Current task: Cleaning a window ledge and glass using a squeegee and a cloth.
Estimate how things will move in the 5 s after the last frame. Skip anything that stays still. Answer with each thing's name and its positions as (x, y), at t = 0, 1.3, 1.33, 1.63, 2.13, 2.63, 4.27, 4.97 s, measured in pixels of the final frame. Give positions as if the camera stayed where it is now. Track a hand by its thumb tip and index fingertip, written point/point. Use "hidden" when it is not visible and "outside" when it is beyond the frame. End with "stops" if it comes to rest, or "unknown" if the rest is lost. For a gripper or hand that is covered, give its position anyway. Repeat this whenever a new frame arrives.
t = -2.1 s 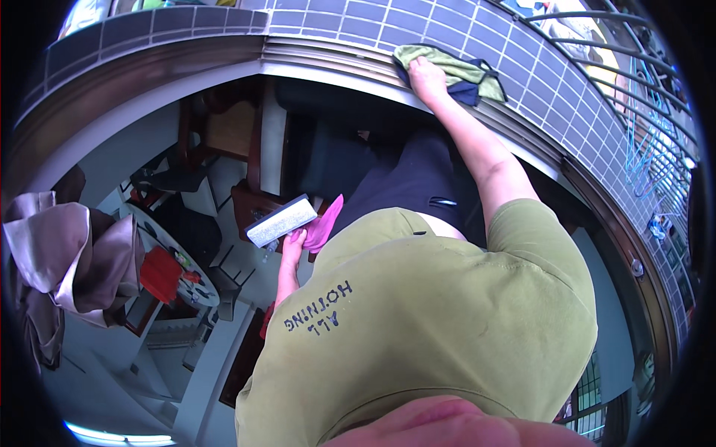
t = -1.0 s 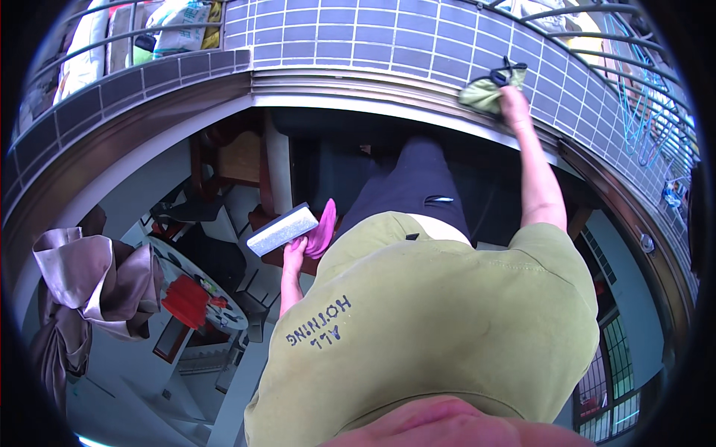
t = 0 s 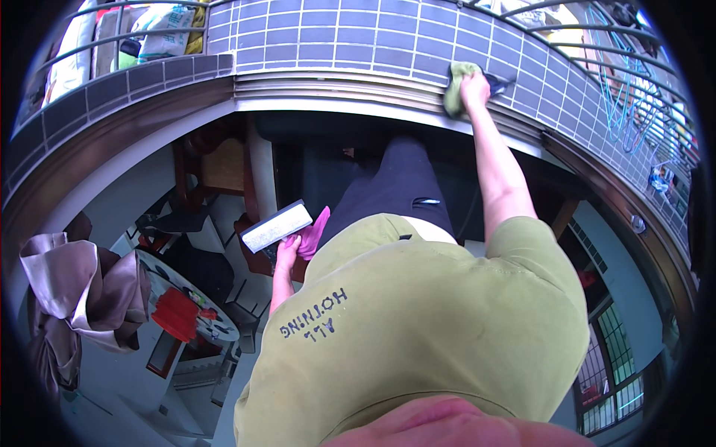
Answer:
green and navy cloth: (464, 85) (402, 20) (465, 35) (635, 162) (221, 55) (592, 119) hidden (247, 67)
squeegee and pink cloth bunch: (285, 228) (283, 241) (285, 238) (286, 224) (281, 243) (288, 231) (336, 250) (341, 241)
left hand: (300, 234)/(296, 229) (297, 246)/(296, 243) (298, 245)/(297, 241) (298, 232)/(296, 229) (294, 251)/(292, 249) (301, 238)/(299, 235) (348, 252)/(346, 249) (353, 245)/(351, 244)
right hand: (477, 79)/(479, 80) (440, 24)/(430, 20) (510, 50)/(502, 45) (604, 118)/(599, 120) (234, 40)/(229, 40) (568, 93)/(566, 94) (212, 6)/(211, 1) (256, 92)/(247, 80)

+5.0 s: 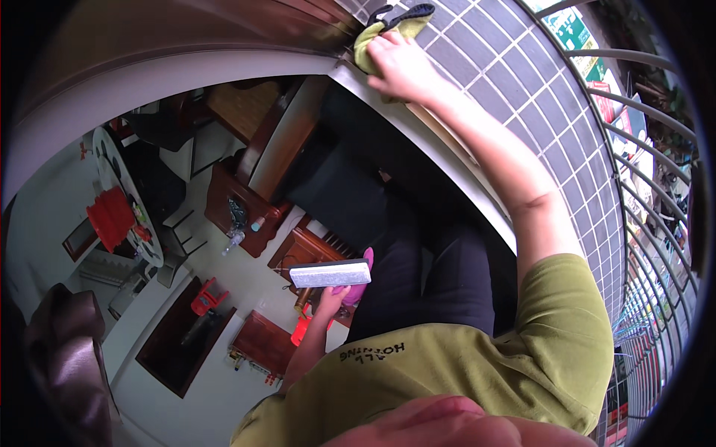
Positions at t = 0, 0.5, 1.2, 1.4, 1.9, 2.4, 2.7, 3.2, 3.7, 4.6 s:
green and navy cloth: (387, 34) (412, 65) (551, 107) (551, 105) (543, 98) (510, 109) (538, 166) (518, 136) (443, 77) (517, 159)
left hand: (348, 288)/(343, 282) (351, 283)/(346, 275) (346, 279)/(342, 272) (348, 281)/(342, 272) (355, 285)/(349, 278) (354, 278)/(349, 270) (354, 278)/(349, 271) (356, 277)/(351, 269) (359, 283)/(354, 276) unknown
right hand: (373, 73)/(372, 48) (402, 104)/(414, 89) (558, 134)/(575, 117) (539, 84)/(547, 64) (539, 91)/(540, 95) (483, 133)/(471, 111) (540, 220)/(538, 207) (483, 146)/(488, 127) (368, 60)/(363, 50) (525, 213)/(518, 195)

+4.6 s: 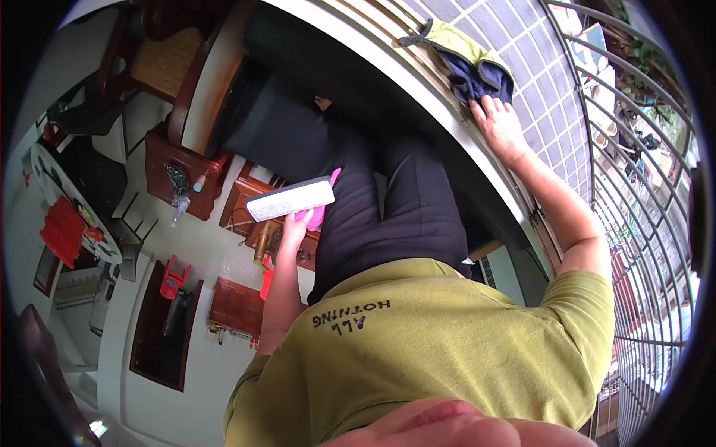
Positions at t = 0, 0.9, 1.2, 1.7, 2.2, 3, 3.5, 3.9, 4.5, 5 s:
green and navy cloth: (470, 65) (595, 97) (560, 72) outside outside (371, 30) (516, 115) (515, 131) (533, 184) (544, 179)
squeegee and pink cloth bunch: hidden (291, 199) (291, 194) (294, 201) (290, 192) (280, 196) (284, 180) (277, 179) (269, 173) (242, 176)
right hand: (484, 119)/(474, 101) (625, 139)/(629, 135) (540, 44)/(544, 38) outside outside (395, 45)/(389, 37) (482, 147)/(474, 128) (490, 170)/(491, 158) (527, 225)/(528, 223) (561, 205)/(564, 198)

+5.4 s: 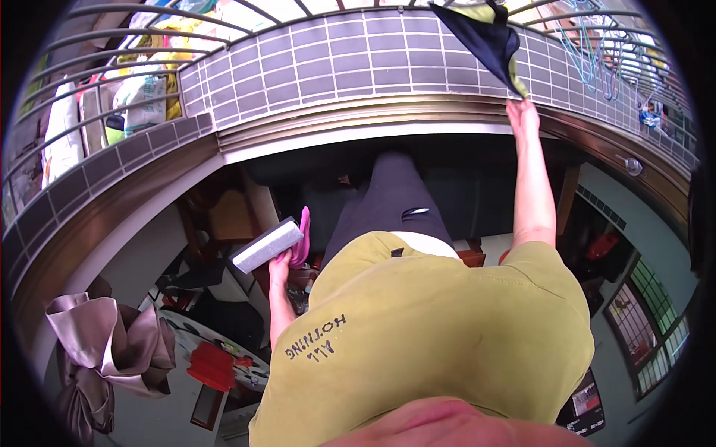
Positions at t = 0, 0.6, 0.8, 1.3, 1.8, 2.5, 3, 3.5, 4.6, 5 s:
green and navy cloth: (486, 39) (490, 59) (509, 59) (511, 76) (507, 74) (502, 75) (493, 80) (426, 83) (448, 84) (540, 67)
squeegee and pink cloth bunch: (275, 244) (269, 250) (275, 252) (282, 247) (279, 249) (283, 259) (290, 251) (298, 254) (294, 262) (285, 247)
left hand: (290, 248)/(285, 243) (287, 258)/(280, 254) (290, 260)/(284, 256) (297, 255)/(293, 251) (294, 256)/(288, 252) (298, 264)/(293, 260) (304, 258)/(299, 254) (314, 259)/(310, 255) (309, 264)/(303, 259) (301, 251)/(296, 248)
right hand: (525, 102)/(526, 94) (501, 76)/(506, 77) (546, 52)/(541, 52) (509, 113)/(507, 109) (504, 114)/(505, 113) (500, 117)/(502, 113) (476, 112)/(475, 110) (399, 117)/(396, 114) (490, 92)/(488, 88) (562, 62)/(560, 61)

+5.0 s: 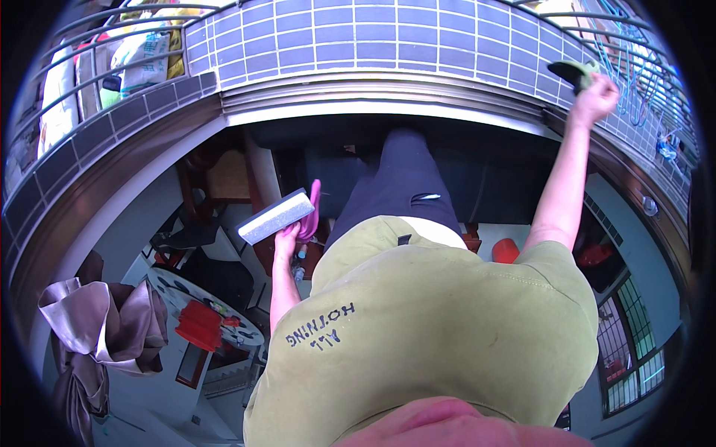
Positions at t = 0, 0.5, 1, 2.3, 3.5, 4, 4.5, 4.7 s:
green and navy cloth: (574, 75) (514, 69) (422, 54) (247, 65) (518, 23) (536, 12) (499, 61) (289, 44)
squeegee and pink cloth bunch: (283, 217) (294, 227) (304, 230) (315, 255) (283, 206) (291, 219) stops
left hand: (299, 222)/(294, 218) (308, 232)/(302, 227) (318, 235)/(313, 230) (327, 260)/(326, 257) (296, 213)/(291, 208) (306, 226)/(304, 223) stops
right hand: (598, 77)/(595, 76) (502, 100)/(499, 94) (401, 75)/(401, 75) (230, 94)/(233, 90) (534, 6)/(526, 2) (548, 8)/(551, 5) (469, 40)/(475, 40) (298, 33)/(295, 30)

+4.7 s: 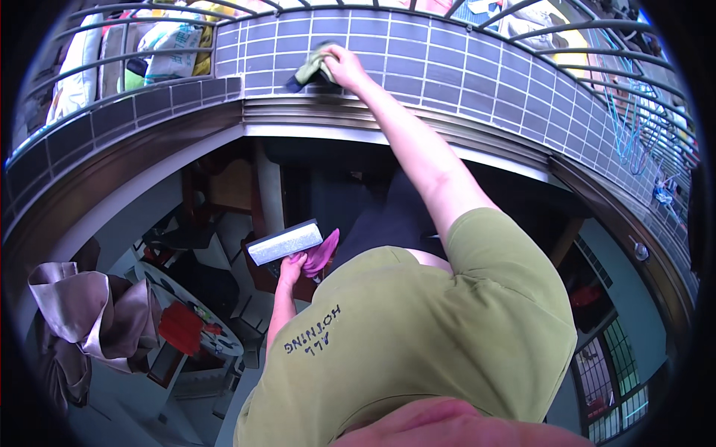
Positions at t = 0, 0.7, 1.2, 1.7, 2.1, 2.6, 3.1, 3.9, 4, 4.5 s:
green and navy cloth: (314, 67) (520, 79) (281, 66) (438, 63) (253, 65) (267, 81) (291, 96) (362, 46) (362, 48) (324, 74)
squeegee and pink cloth bunch: (293, 245) (314, 262) (310, 273) (316, 275) (319, 279) (317, 280) (318, 273) (313, 266) (313, 268) (319, 268)
left hand: (306, 254)/(303, 250) (327, 271)/(324, 267) (324, 277)/(320, 273) (330, 279)/(328, 275) (331, 283)/(328, 279) (330, 284)/(328, 280) (330, 277)/(327, 272) (325, 271)/(320, 266) (326, 273)/(322, 267) (331, 274)/(326, 269)
right hand: (324, 57)/(321, 53) (482, 58)/(488, 61) (321, 63)/(308, 58) (407, 51)/(414, 51) (250, 106)/(244, 100) (252, 119)/(246, 116) (281, 98)/(279, 93) (360, 41)/(368, 25) (361, 42)/(367, 35) (295, 76)/(299, 72)

